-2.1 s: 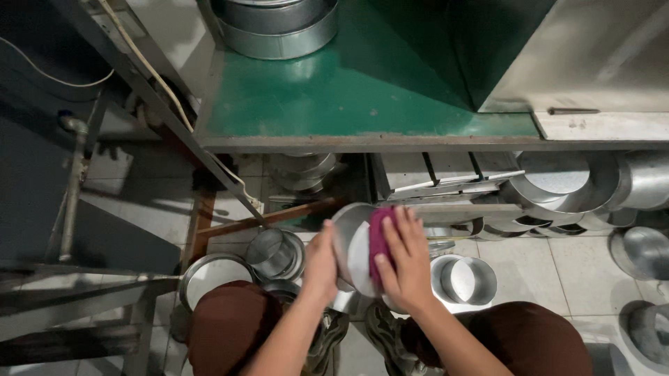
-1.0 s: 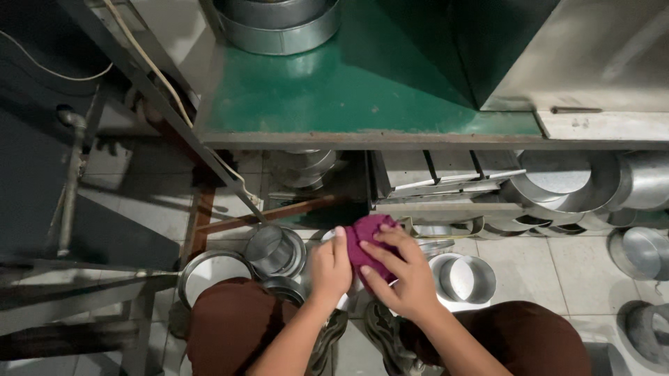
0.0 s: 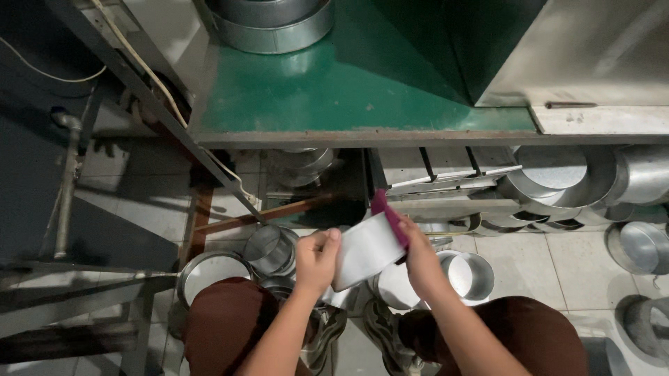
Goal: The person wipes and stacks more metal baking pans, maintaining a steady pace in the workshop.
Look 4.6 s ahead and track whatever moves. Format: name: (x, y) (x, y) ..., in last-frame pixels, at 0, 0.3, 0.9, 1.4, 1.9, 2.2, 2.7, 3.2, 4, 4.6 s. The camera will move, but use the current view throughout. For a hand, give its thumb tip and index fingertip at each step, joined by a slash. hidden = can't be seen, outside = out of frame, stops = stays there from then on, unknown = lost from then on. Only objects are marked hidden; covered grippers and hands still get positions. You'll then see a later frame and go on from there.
small round aluminum baking pan: (368, 250) (372, 242) (367, 255) (367, 236) (353, 235) (363, 234) (357, 236) (360, 272) (384, 234) (375, 228)
magenta wiping cloth: (389, 221) (387, 223) (382, 226) (363, 236) (367, 237) (359, 235) (362, 242) (372, 248) (422, 234) (379, 257)
left hand: (335, 230)/(333, 257) (319, 213)/(346, 216) (355, 228)/(347, 244) (321, 213)/(343, 221) (305, 213)/(328, 213) (315, 215)/(339, 213) (310, 215)/(332, 219) (364, 249)/(343, 267) (333, 211)/(341, 209) (356, 231)/(327, 211)
right hand: (398, 229)/(390, 221) (411, 223)/(390, 225) (388, 244)/(382, 220) (349, 284)/(342, 249) (354, 281)/(351, 249) (347, 283)/(341, 252) (351, 287)/(344, 257) (376, 258)/(361, 235) (420, 231)/(415, 248) (371, 271)/(375, 253)

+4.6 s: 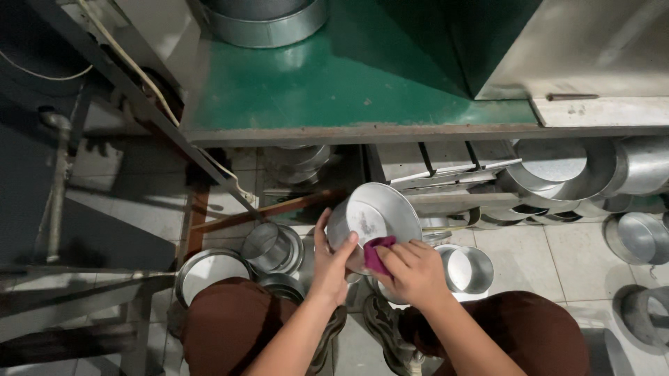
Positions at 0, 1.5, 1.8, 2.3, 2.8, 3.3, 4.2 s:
small round aluminum baking pan: (374, 225) (385, 246) (386, 247) (380, 245) (374, 244) (372, 232) (377, 241)
magenta wiping cloth: (378, 254) (374, 245) (373, 250) (374, 255) (368, 268) (400, 236) (373, 275)
left hand: (355, 228)/(325, 208) (365, 249)/(348, 208) (364, 248)/(354, 207) (363, 252)/(351, 207) (362, 253)/(350, 210) (366, 245)/(348, 200) (359, 241)/(354, 205)
right hand: (371, 268)/(375, 250) (367, 264)/(367, 249) (365, 274)/(360, 264) (387, 268)/(375, 266) (378, 275)/(366, 269) (403, 220)/(396, 220) (377, 284)/(366, 286)

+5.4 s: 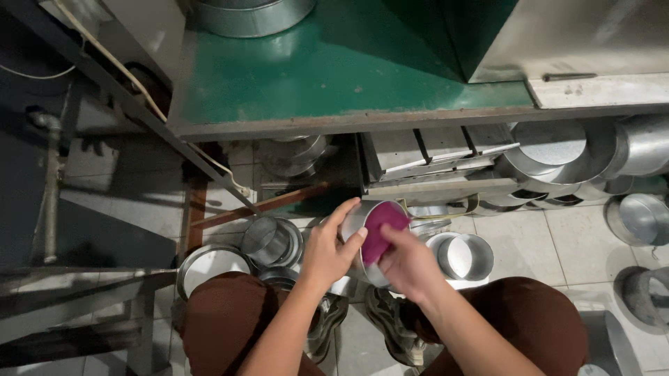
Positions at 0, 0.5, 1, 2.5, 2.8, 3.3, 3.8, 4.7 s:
small round aluminum baking pan: (372, 238) (364, 251) (367, 219) (365, 285) (363, 249) (355, 245) (353, 247) (361, 244)
magenta wiping cloth: (384, 230) (387, 226) (379, 242) (405, 220) (409, 196) (366, 226) (366, 228) (378, 224)
left hand: (365, 235)/(361, 201) (360, 238)/(359, 213) (363, 230)/(343, 188) (365, 239)/(369, 230) (350, 220)/(349, 234) (335, 210)/(334, 236) (332, 216)/(332, 238) (338, 216)/(341, 238)
right hand: (383, 225)/(377, 221) (378, 255)/(365, 239) (372, 231)/(361, 237) (418, 200)/(410, 206) (406, 215)/(406, 199) (351, 269)/(343, 240) (376, 257)/(383, 208) (382, 236)/(394, 226)

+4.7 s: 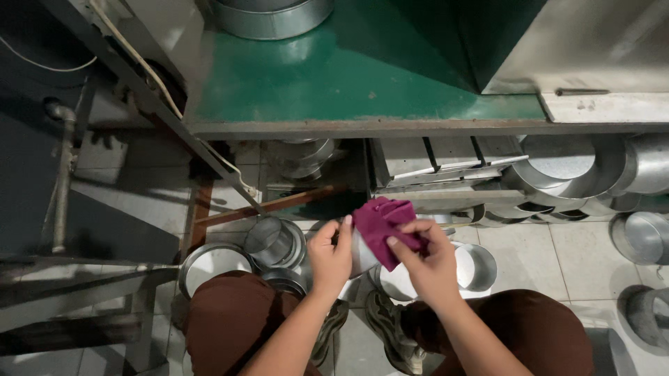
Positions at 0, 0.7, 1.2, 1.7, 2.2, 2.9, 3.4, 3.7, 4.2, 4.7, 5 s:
small round aluminum baking pan: (368, 249) (370, 248) (377, 250) (378, 246) (380, 241) (361, 246) (355, 239) (364, 241) (351, 244) (358, 231) (362, 230)
magenta wiping cloth: (387, 230) (387, 233) (385, 237) (386, 233) (386, 225) (375, 222) (372, 223) (388, 220) (364, 228) (357, 240) (362, 238)
left hand: (346, 219)/(348, 242) (353, 221)/(351, 247) (381, 239)/(372, 240) (375, 232)/(377, 234) (361, 223)/(373, 222) (318, 214)/(339, 235) (316, 210)/(317, 242) (339, 217)/(324, 247) (327, 210)/(320, 241) (309, 203)/(332, 210) (312, 203)/(337, 209)
right hand: (390, 242)/(403, 233) (390, 252)/(383, 221) (397, 269)/(376, 261) (392, 248)/(393, 238) (375, 249)/(382, 221) (381, 251)/(376, 224) (378, 256)/(376, 220) (390, 240)/(387, 208) (369, 262)/(363, 230) (360, 272)/(357, 243) (366, 259)/(349, 241)

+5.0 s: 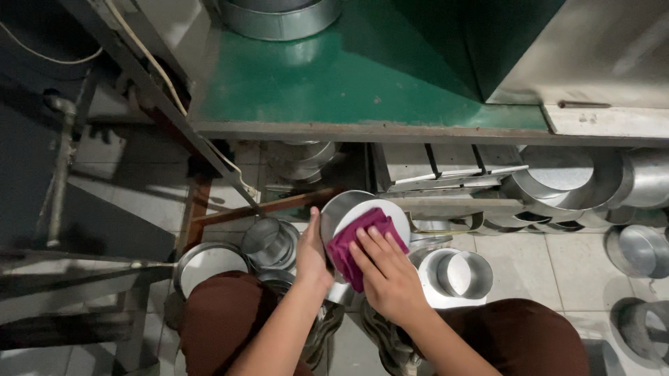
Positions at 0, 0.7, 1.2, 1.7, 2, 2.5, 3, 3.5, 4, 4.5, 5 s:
small round aluminum baking pan: (364, 235) (363, 232) (356, 235) (358, 234) (360, 232) (357, 220) (367, 211) (339, 154) outside outside outside
magenta wiping cloth: (364, 243) (356, 246) (362, 250) (378, 237) (352, 254) (402, 212) (408, 197) (390, 133) outside outside outside
left hand: (315, 207)/(338, 213) (312, 208)/(336, 212) (304, 208)/(328, 213) (314, 201)/(328, 209) (310, 206)/(334, 216) (303, 195)/(330, 209) (341, 257)/(338, 194) (317, 185)/(307, 137) outside outside outside
right hand: (367, 265)/(351, 246) (353, 273)/(348, 246) (358, 278)/(358, 249) (372, 257)/(375, 229) (355, 281)/(341, 260) (422, 210)/(409, 199) (406, 214)/(414, 201) (398, 147)/(401, 137) outside outside outside

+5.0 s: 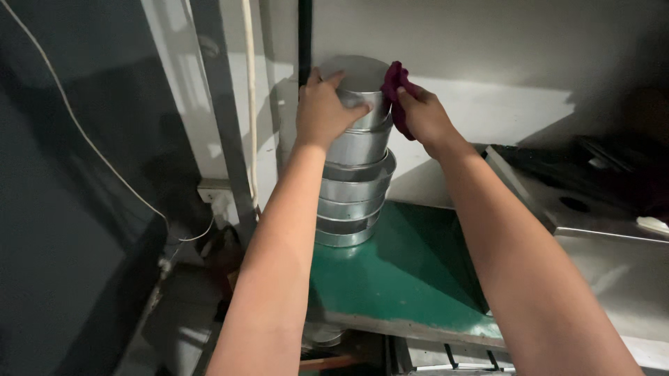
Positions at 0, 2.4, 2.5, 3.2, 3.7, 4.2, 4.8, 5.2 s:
small round aluminum baking pan: (355, 92) (349, 121) (349, 121) hidden hidden hidden hidden hidden
magenta wiping cloth: (398, 98) hidden outside outside outside outside outside outside

